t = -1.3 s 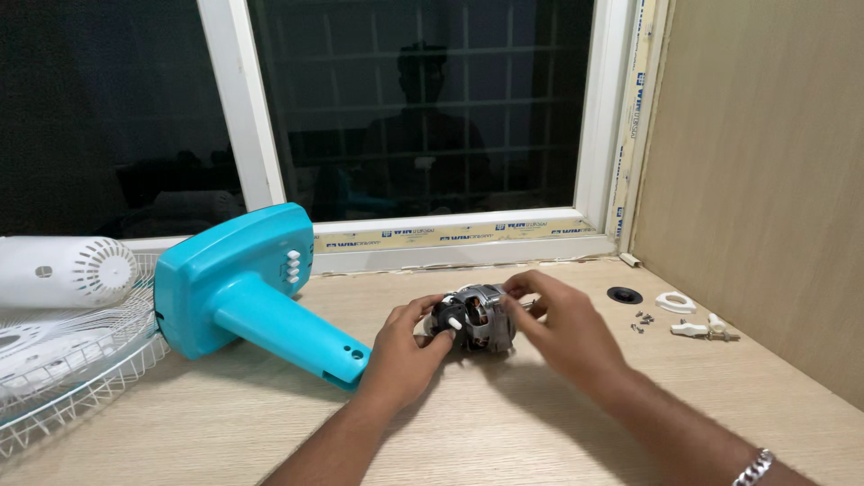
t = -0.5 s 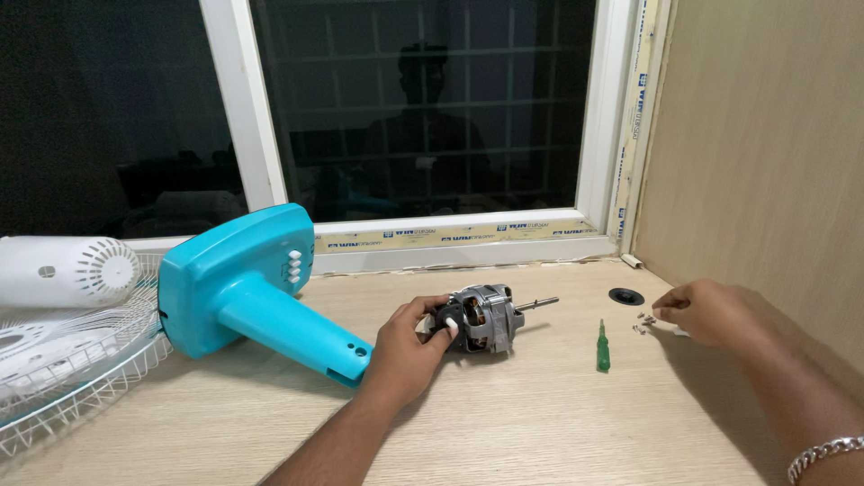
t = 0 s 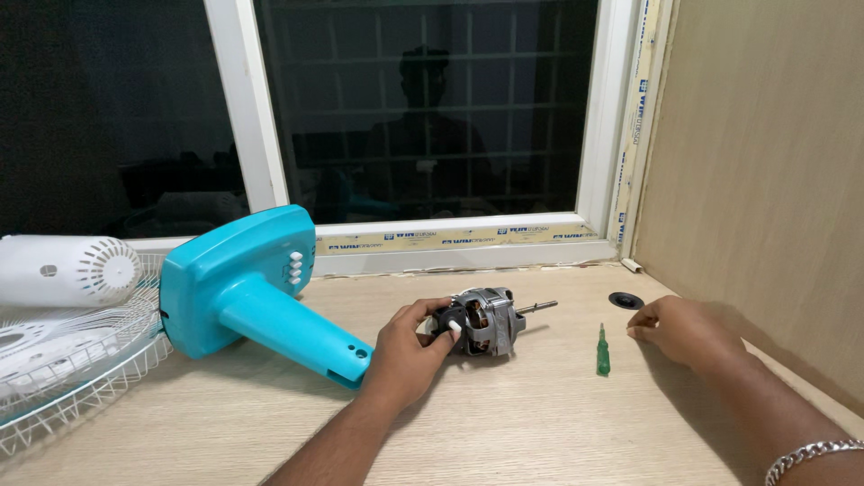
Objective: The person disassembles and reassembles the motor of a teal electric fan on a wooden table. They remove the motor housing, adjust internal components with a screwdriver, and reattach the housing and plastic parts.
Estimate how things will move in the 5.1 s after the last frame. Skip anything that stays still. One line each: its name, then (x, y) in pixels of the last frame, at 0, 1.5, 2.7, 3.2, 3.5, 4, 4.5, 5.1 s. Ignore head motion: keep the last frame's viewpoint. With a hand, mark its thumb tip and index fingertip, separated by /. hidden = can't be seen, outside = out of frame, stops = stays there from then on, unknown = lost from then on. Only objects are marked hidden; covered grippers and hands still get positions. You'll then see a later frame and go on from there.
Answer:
right hand: (631, 335)/(635, 333) (631, 336)/(622, 334) (608, 302)/(607, 298) (508, 319)/(497, 307) (484, 331)/(473, 325) (478, 322)/(479, 319) (472, 322)/(472, 319) (525, 287)/(548, 279)

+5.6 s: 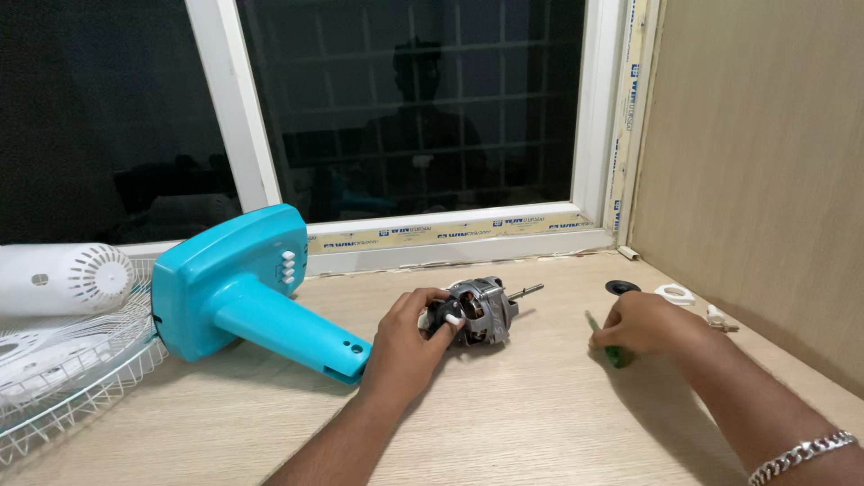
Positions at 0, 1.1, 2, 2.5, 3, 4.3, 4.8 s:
green-handled screwdriver: (606, 343) (496, 287) (494, 297) (492, 297) (491, 300) (492, 312) (490, 313)
left hand: (457, 325)/(445, 299) (441, 316)/(434, 299) (442, 314)/(434, 299) (440, 322)/(436, 302) (435, 321)/(431, 300) (439, 322)/(431, 301) (442, 321)/(431, 303)
right hand: (594, 344)/(611, 337) (480, 296)/(481, 289) (475, 300)/(488, 298) (472, 304)/(485, 300) (473, 305)/(485, 300) (475, 323)/(490, 306) (474, 322)/(494, 307)

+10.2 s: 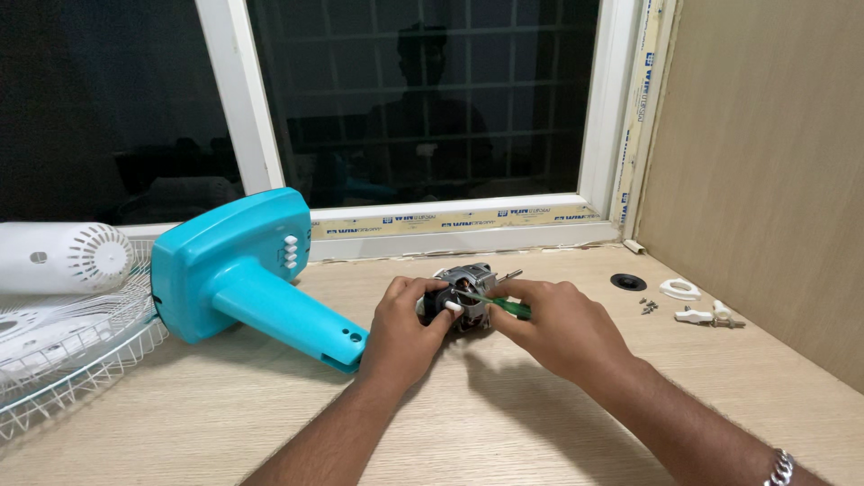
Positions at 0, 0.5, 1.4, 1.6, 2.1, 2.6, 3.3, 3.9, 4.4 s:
green-handled screwdriver: (502, 304) (502, 306) (500, 306) (500, 306) (496, 296) (493, 301) (485, 306) (476, 302) (474, 300)
right hand: (490, 317)/(496, 303) (491, 319)/(496, 306) (487, 306)/(491, 308) (487, 313)/(490, 303) (497, 306)/(496, 297) (496, 310)/(496, 308) (485, 309)/(490, 304) (480, 295)/(474, 318) (482, 307)/(498, 310)

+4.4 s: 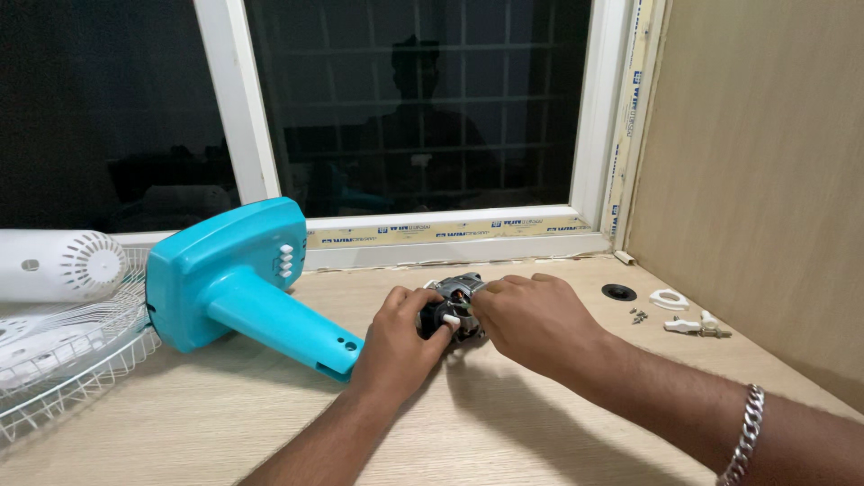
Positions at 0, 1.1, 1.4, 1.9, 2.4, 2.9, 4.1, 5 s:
green-handled screwdriver: (468, 306) (486, 309) (481, 308) (478, 306) (484, 309) (482, 313) (497, 406) (435, 426)
left hand: (452, 327)/(438, 301) (451, 329)/(439, 301) (451, 328)/(439, 302) (452, 326)/(438, 299) (450, 330)/(441, 301) (452, 331)/(440, 299) (459, 336)/(449, 301) (441, 313)/(442, 290)
right hand: (476, 313)/(492, 316) (479, 314)/(490, 309) (481, 306)/(488, 309) (477, 310)/(487, 317) (474, 314)/(484, 305) (474, 326)/(482, 317) (467, 296)/(476, 312) (441, 435)/(434, 431)

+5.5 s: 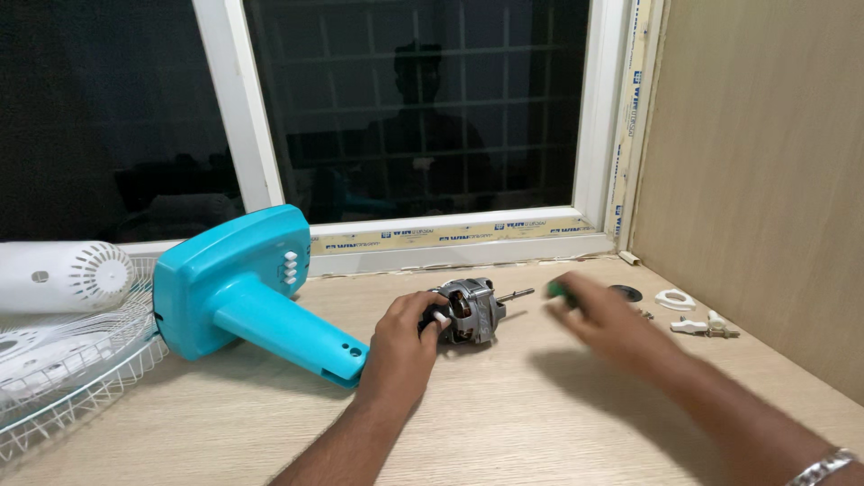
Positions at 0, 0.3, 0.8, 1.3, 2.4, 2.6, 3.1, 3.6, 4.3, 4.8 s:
green-handled screwdriver: (562, 292) (663, 289) (658, 311) (658, 311) (658, 317) (660, 316) (650, 322) (648, 321) (563, 314) (464, 328)
right hand: (549, 310)/(554, 311) (655, 304)/(653, 302) (651, 326)/(650, 324) (649, 329)/(649, 320) (654, 331)/(659, 329) (651, 333)/(661, 331) (641, 339)/(643, 332) (646, 338)/(644, 336) (548, 332)/(539, 332) (462, 347)/(455, 343)

